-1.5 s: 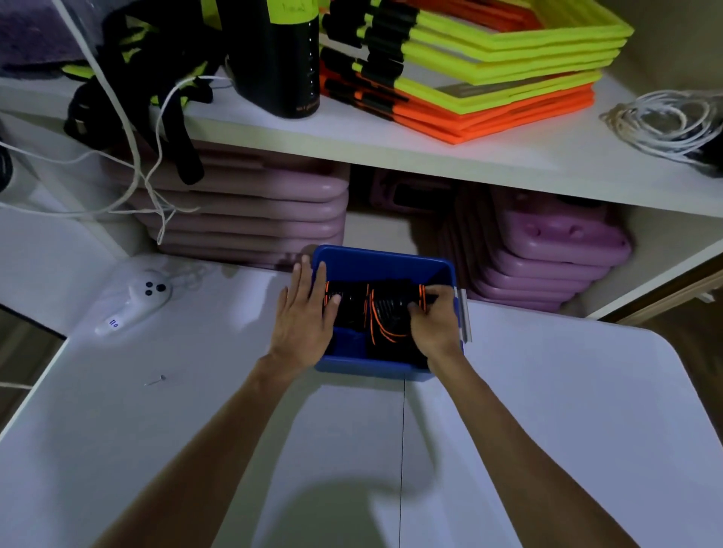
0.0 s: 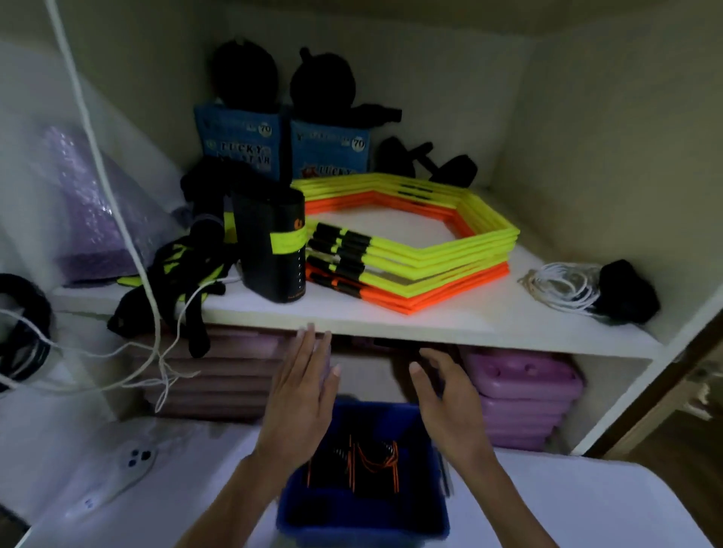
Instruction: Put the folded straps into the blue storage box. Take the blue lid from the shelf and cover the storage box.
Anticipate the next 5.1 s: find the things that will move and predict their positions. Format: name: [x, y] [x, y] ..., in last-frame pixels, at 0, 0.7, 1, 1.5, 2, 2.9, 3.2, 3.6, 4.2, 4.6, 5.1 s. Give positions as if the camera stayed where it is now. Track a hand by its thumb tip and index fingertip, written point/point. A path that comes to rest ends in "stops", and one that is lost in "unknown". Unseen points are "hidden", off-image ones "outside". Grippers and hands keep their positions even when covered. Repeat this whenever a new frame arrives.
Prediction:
blue plastic lid with black handle: hidden outside outside outside outside [369, 462] [362, 470] [364, 463] [366, 463] [367, 464] [373, 465]
left hand: [335, 369]/[326, 333] outside outside outside outside [340, 424]/[323, 417] [336, 438]/[319, 439] [345, 430]/[327, 398] [326, 430]/[285, 438] [329, 431]/[297, 405] [345, 445]/[328, 409]

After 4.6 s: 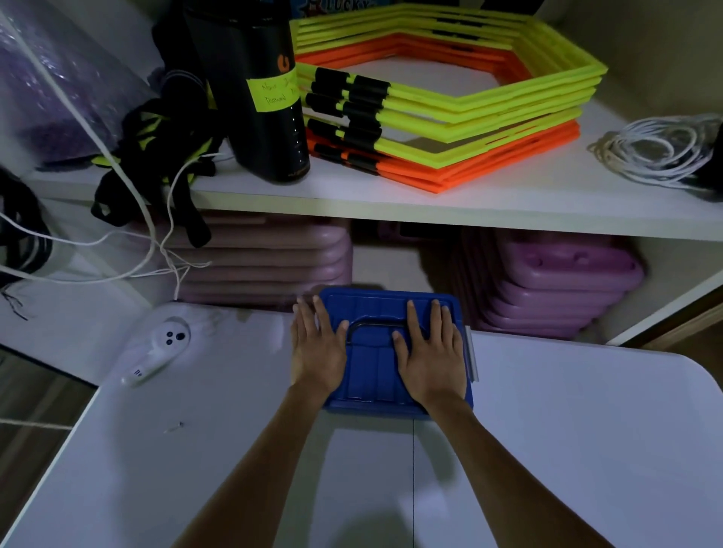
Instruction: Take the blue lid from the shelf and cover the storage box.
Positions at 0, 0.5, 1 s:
left hand: [346, 320]/[313, 295] [363, 334]/[346, 299] [365, 336]/[348, 300]
right hand: [399, 334]/[417, 302] [419, 333]/[480, 310] [425, 335]/[467, 331]

